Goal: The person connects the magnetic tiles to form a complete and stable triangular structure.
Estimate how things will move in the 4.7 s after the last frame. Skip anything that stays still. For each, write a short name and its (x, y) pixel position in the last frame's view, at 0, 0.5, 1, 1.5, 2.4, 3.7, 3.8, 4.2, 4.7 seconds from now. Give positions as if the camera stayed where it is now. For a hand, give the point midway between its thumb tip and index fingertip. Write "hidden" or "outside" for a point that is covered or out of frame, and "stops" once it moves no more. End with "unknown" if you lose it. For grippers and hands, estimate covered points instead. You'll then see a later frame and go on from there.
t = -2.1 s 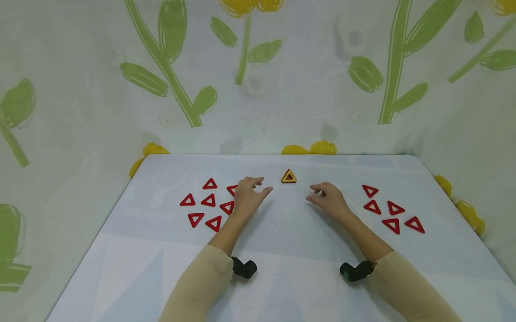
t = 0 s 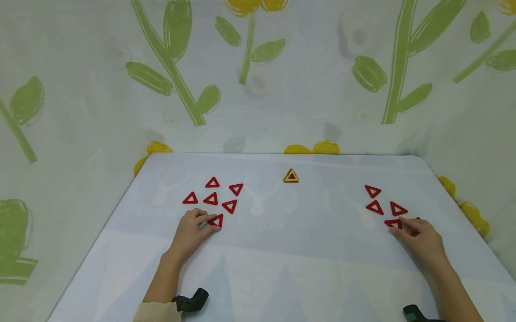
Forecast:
red triangular magnetic tile: (217, 221) (219, 224) (223, 226) (226, 227) (236, 230) (257, 226) (259, 227) (265, 227) (273, 228)
red triangular magnetic tile: (395, 224) (393, 224) (389, 227) (377, 229) (361, 231) (331, 231) (328, 232) (322, 231) (312, 229)
left hand: (215, 223) (217, 227) (220, 229) (223, 231) (235, 233) (255, 228) (257, 228) (263, 229) (271, 229)
right hand: (396, 225) (395, 227) (390, 228) (379, 231) (363, 232) (333, 233) (331, 232) (324, 232) (314, 231)

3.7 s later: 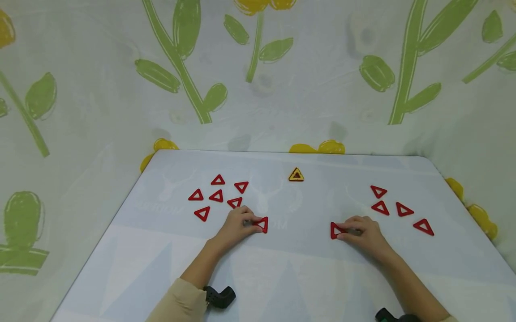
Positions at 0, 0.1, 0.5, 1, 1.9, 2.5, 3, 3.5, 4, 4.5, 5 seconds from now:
red triangular magnetic tile: (262, 224) (264, 225) (270, 225) (278, 226) (291, 225) stops
red triangular magnetic tile: (336, 231) (333, 231) (327, 230) (317, 228) (305, 227) stops
red triangular magnetic tile: (235, 203) (235, 203) (235, 203) (235, 203) (235, 203) (235, 203) (235, 203) (235, 204) (235, 204) (245, 208) (255, 213)
left hand: (260, 226) (262, 226) (268, 227) (275, 227) (290, 226) (291, 227) (287, 226) (255, 205) (234, 207) (243, 210) (254, 215)
right hand: (338, 232) (336, 232) (328, 231) (319, 230) (306, 228) stops

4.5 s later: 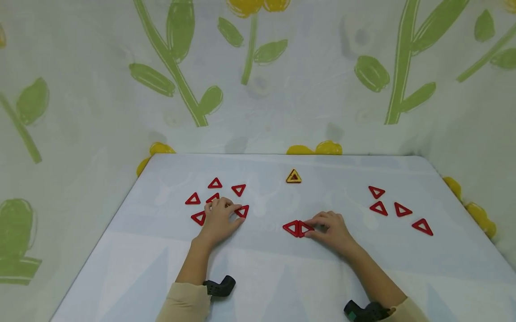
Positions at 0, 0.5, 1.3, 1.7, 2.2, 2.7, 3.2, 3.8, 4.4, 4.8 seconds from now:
red triangular magnetic tile: (243, 211) (252, 215) (263, 215) (272, 215) (281, 216) (287, 217) stops
left hand: (241, 213) (251, 218) (258, 217) (266, 216) (276, 216) (281, 216) stops

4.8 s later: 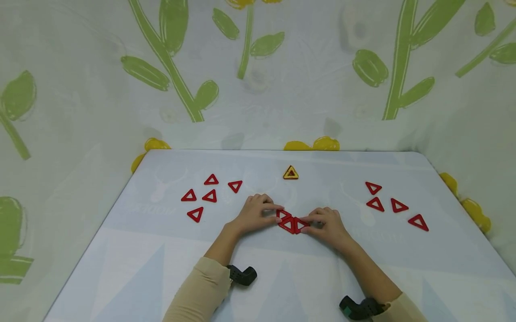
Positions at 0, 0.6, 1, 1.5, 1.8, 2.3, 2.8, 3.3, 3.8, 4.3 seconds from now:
red triangular magnetic tile: (235, 186) (235, 186) (235, 186) (237, 187) (240, 191) (248, 201) (254, 214) (263, 227) (269, 234) (279, 238)
left hand: (280, 215) (256, 196) (236, 185) (233, 188) (237, 192) (244, 203) (251, 215) (259, 229) (265, 237) (274, 240)

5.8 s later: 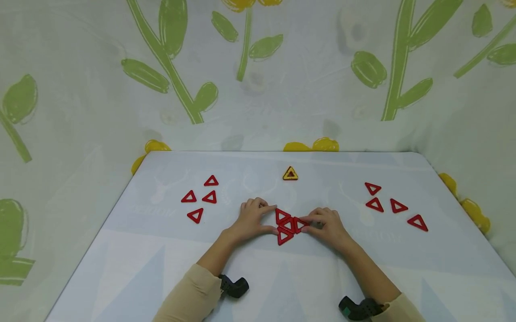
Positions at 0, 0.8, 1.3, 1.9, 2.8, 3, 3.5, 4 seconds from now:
red triangular magnetic tile: (299, 225) (299, 219) (299, 218) (298, 218) (294, 218) (292, 218) (291, 217) (291, 222)
red triangular magnetic tile: (284, 235) (290, 235) (290, 235) (288, 235) (288, 235) (288, 235) (288, 234) (296, 236)
right hand: (301, 225) (303, 221) (302, 221) (301, 218) (294, 223) (293, 223) (292, 224) (290, 230)

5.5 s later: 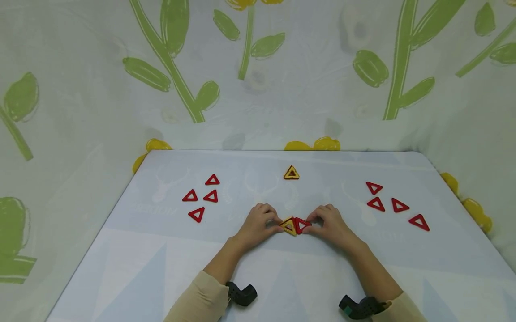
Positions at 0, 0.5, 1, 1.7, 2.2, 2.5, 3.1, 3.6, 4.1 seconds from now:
red triangular magnetic tile: (290, 228) (290, 228) (290, 227) (291, 221) (291, 210) (291, 202) (291, 191) stops
red triangular magnetic tile: (289, 222) (290, 222) (289, 222) (289, 217) (289, 207) (289, 200) (289, 189) stops
red triangular magnetic tile: (289, 227) (289, 227) (289, 227) (291, 220) (291, 209) (291, 202) (291, 190) stops
red triangular magnetic tile: (301, 225) (300, 222) (295, 223) (295, 217) (295, 207) (294, 200) (294, 189) stops
left hand: (280, 229) (281, 228) (281, 229) (283, 225) (283, 213) (283, 205) (283, 194) (282, 190) (281, 188)
right hand: (305, 228) (302, 225) (296, 226) (295, 222) (295, 212) (294, 204) (295, 194) (295, 189) (296, 189)

